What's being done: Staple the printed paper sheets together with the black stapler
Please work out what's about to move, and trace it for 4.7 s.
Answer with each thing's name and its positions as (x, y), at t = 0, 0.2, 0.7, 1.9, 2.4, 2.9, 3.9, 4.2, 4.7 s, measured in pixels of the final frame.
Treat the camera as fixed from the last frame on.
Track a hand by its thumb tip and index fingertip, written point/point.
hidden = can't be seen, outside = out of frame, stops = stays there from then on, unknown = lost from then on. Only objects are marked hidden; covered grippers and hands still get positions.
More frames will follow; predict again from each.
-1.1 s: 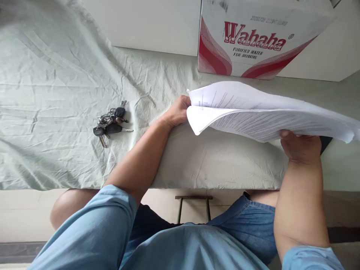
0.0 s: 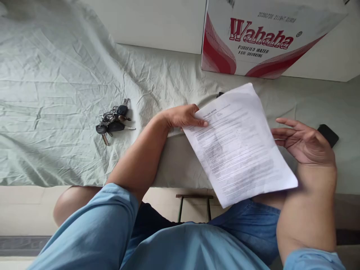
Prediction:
stack of printed paper sheets: (239, 146) (233, 157) (239, 160) (235, 166) (234, 165) (233, 164) (243, 157) (237, 145) (239, 137)
black stapler: (220, 94) (220, 94) (220, 94) (220, 94) (220, 94) (220, 106) (220, 104) (220, 104) hidden
left hand: (210, 131)/(199, 128) (210, 137)/(199, 134) (206, 132)/(205, 132) (207, 123)/(206, 124) (209, 112)/(214, 109) (220, 118)/(221, 112) (209, 93)/(212, 113) (219, 121)/(210, 123) (215, 102)/(208, 114)
right hand: (301, 131)/(275, 121) (257, 141)/(252, 127) (259, 129)/(258, 131) unknown

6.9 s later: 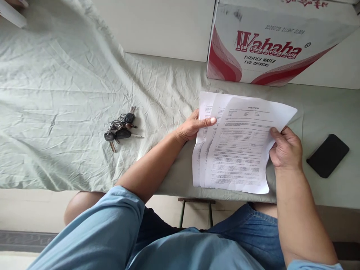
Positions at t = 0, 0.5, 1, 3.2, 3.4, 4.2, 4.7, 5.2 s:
stack of printed paper sheets: (237, 143) (238, 142) (239, 119) (247, 120) (245, 119) (234, 176) (236, 176) (240, 171)
left hand: (216, 120)/(221, 117) (216, 123)/(220, 119) (217, 95)/(214, 95) (199, 122)/(197, 123) (196, 123)/(195, 126) (201, 132)/(202, 133) (223, 111)/(216, 119) (220, 117)/(215, 123)
right hand: (269, 127)/(272, 126) (269, 128)/(272, 125) (270, 129)/(271, 121) (260, 156)/(262, 143) (316, 147)/(283, 135) (245, 135)/(250, 142) (248, 135)/(251, 142) (255, 134)/(256, 138)

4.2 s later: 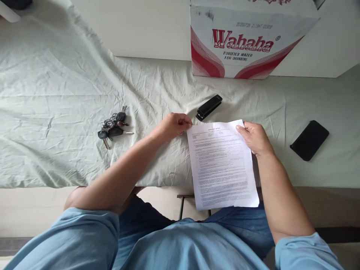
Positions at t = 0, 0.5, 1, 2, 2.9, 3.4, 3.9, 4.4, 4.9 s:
stack of printed paper sheets: (222, 165) (224, 165) (230, 161) (233, 160) (233, 154) (227, 139) (233, 134) (231, 136) (238, 131)
black stapler: (209, 107) (210, 109) (211, 107) (209, 107) (204, 101) (204, 101) hidden hidden hidden
left hand: (189, 126)/(190, 127) (209, 106)/(202, 113) (206, 111)/(203, 118) (207, 119)/(215, 113) (200, 103)/(202, 117) (208, 113)/(203, 113) (191, 95)/(199, 108) (198, 105)/(204, 111) (199, 104)/(203, 111)
right hand: (231, 126)/(237, 133) (233, 126)/(238, 133) (241, 125)/(243, 129) (245, 124)/(254, 130) (252, 120)/(254, 119) (246, 121)/(250, 117) (264, 115)/(269, 117) (258, 115)/(262, 116) (277, 113)/(277, 116)

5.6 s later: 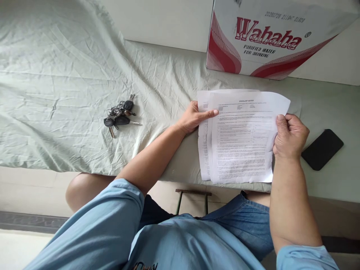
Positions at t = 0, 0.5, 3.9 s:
stack of printed paper sheets: (240, 137) (233, 105) (252, 114)
left hand: (218, 111)/(218, 109) (200, 88)/(205, 90) (207, 103)/(196, 114)
right hand: (275, 114)/(274, 120) (262, 138)/(262, 124) unknown

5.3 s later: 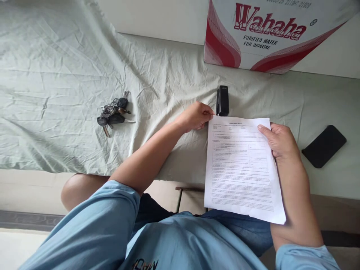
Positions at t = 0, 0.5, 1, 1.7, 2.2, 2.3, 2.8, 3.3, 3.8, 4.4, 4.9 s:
stack of printed paper sheets: (242, 167) (246, 166) (243, 164) (244, 163) (238, 145) (237, 144) (237, 137) (238, 138) (234, 111) (267, 73) (274, 87)
black stapler: (223, 100) (223, 100) (222, 101) (222, 103) (226, 92) stops
left hand: (211, 119)/(213, 119) (209, 114)/(214, 113) (214, 110)/(223, 108) (218, 114)/(223, 102) unknown
right hand: (252, 126)/(256, 129) (257, 124)/(257, 125) (257, 122)/(258, 125) (267, 136)/(269, 137) (268, 115)/(270, 116) (268, 117)/(269, 117) (263, 120)/(268, 119) (268, 116)/(276, 117) (272, 119)/(272, 114) (284, 121)/(295, 110) (290, 128)/(301, 112)

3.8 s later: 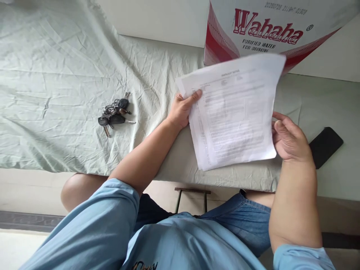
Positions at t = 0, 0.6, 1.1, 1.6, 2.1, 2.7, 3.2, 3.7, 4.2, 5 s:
stack of printed paper sheets: (233, 113) (266, 75) (272, 89) (263, 93) (260, 101) (259, 103) (261, 109) (268, 103) (239, 119) (234, 162)
left hand: (203, 94)/(206, 94) (195, 91)/(198, 86) (205, 100)/(204, 100) (203, 108)/(201, 104) (202, 115)/(201, 105) (202, 117)/(204, 102) (204, 119)/(204, 103) (207, 105)/(205, 102) (203, 104)/(196, 113) (212, 130)/(208, 125)
right hand: (270, 120)/(270, 115) (282, 122)/(293, 111) (288, 130)/(298, 114) (267, 136)/(287, 116) (260, 139)/(274, 127) (272, 136)/(284, 121) (268, 136)/(276, 124) (271, 128)/(277, 109) (297, 126)/(278, 125) (244, 130)/(248, 135)

